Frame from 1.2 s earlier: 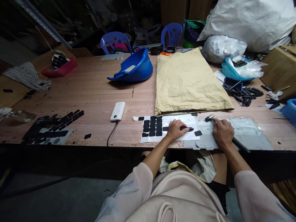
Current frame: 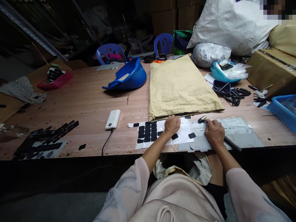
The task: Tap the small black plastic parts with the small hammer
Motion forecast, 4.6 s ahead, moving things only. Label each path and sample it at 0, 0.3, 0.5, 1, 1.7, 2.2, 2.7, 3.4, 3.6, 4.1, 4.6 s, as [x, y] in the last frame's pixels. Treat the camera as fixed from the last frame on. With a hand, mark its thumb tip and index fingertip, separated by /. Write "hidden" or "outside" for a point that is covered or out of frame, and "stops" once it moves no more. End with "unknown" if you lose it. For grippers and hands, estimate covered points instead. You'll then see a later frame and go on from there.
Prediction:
small hammer with black handle: [217, 133] [218, 133] [218, 133] [218, 132] [195, 141] [203, 135] [218, 131] stops
slim black plastic part: hidden [184, 112] [185, 114] [183, 132] [179, 131] [183, 132] [183, 132] hidden hidden hidden hidden
left hand: [179, 120]/[180, 120] [184, 114]/[183, 113] [184, 116]/[183, 116] [182, 135]/[181, 132] [183, 134]/[181, 132] [183, 134]/[181, 132] [183, 134]/[181, 133] [183, 167]/[183, 164] [186, 159]/[187, 158] [174, 110]/[173, 108] [175, 112]/[174, 112]
right hand: [207, 124]/[206, 120] [207, 125]/[205, 120] [207, 125]/[206, 120] [207, 123]/[206, 120] [187, 135]/[183, 129] [196, 130]/[192, 124] [207, 123]/[205, 119] stops

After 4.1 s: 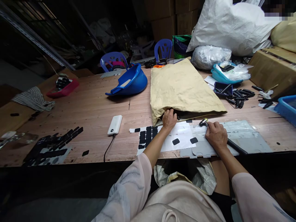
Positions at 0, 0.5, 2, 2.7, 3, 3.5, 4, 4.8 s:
small hammer with black handle: [221, 136] [220, 136] [198, 148] [223, 136] stops
slim black plastic part: hidden [177, 114] [183, 136] [185, 136] [187, 141] hidden hidden hidden
left hand: [175, 114]/[174, 112] [176, 116]/[175, 116] [184, 139]/[184, 136] [184, 140]/[184, 136] [187, 144]/[187, 143] [186, 173]/[187, 168] [186, 121]/[182, 120] [186, 117]/[183, 111]
right hand: [208, 127]/[208, 124] [208, 127]/[207, 124] [191, 142]/[187, 135] [212, 127]/[209, 123] stops

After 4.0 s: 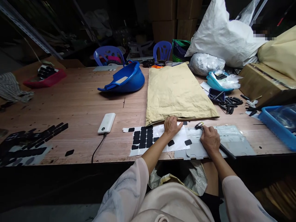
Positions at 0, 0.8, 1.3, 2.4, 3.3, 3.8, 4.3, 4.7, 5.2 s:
small hammer with black handle: [213, 140] [213, 140] [213, 140] [213, 140] [190, 146] [192, 148] [214, 140] stops
slim black plastic part: hidden hidden hidden [176, 120] [175, 139] [175, 138] [177, 138] [178, 145] hidden
left hand: [180, 123]/[177, 121] [181, 119]/[178, 114] [175, 118]/[175, 116] [175, 124]/[175, 120] [177, 142]/[176, 139] [177, 141]/[176, 139] [176, 142]/[176, 139] [179, 148]/[178, 145] [173, 176]/[173, 172]
right hand: [203, 131]/[202, 126] [203, 131]/[202, 127] [203, 131]/[202, 127] [203, 131]/[202, 127] [184, 141]/[180, 135] [186, 144]/[181, 137] [203, 130]/[200, 126] stops

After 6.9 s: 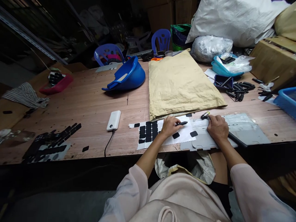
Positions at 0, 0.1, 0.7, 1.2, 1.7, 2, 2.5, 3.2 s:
small hammer with black handle: [221, 129] [222, 130] [205, 129] [198, 140] [207, 131] [220, 130] stops
slim black plastic part: [181, 123] [182, 130] [181, 130] [180, 130] [181, 130] [182, 131] [188, 163] hidden
left hand: [181, 125]/[181, 123] [181, 131]/[181, 129] [182, 133]/[181, 130] [183, 132]/[181, 130] [182, 133]/[181, 130] [182, 133]/[181, 130] [188, 165]/[187, 162] [166, 114]/[167, 115]
right hand: [210, 121]/[209, 116] [210, 121]/[209, 116] [198, 124]/[195, 119] [189, 134]/[185, 128] [200, 126]/[196, 120] [208, 121]/[206, 116] stops

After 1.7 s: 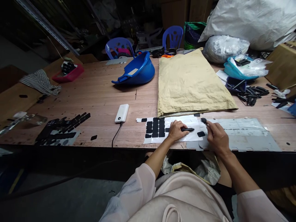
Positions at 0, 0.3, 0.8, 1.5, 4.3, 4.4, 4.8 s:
small hammer with black handle: [215, 133] [227, 133] stops
slim black plastic part: [187, 129] [188, 130] [192, 163] hidden hidden hidden hidden
left hand: [188, 132]/[187, 130] [188, 132]/[187, 129] [192, 164]/[191, 161] [173, 112]/[174, 113] unknown
right hand: [208, 127]/[204, 121] [215, 123]/[213, 118] stops

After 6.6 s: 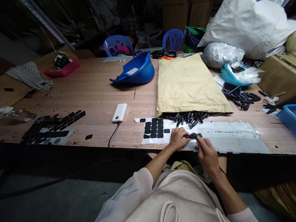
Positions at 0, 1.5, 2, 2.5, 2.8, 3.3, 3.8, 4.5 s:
small hammer with black handle: [205, 150] [228, 143] [228, 144] [229, 143] [225, 145] [204, 148] [208, 147] [228, 138]
slim black plastic part: hidden hidden hidden [189, 136] [188, 136] [187, 135] [188, 136] [193, 155]
left hand: [190, 139]/[190, 136] [179, 162]/[178, 162] [195, 129]/[193, 127] [189, 138]/[189, 135] [188, 138]/[188, 135] [189, 138]/[189, 134] [189, 138]/[189, 135] [192, 157]/[193, 154]
right hand: [198, 143]/[194, 135] [218, 131]/[217, 127] [217, 131]/[217, 127] [218, 131]/[217, 127] [215, 133]/[213, 128] [197, 142]/[193, 134] [201, 140]/[198, 132] [216, 130]/[214, 125]

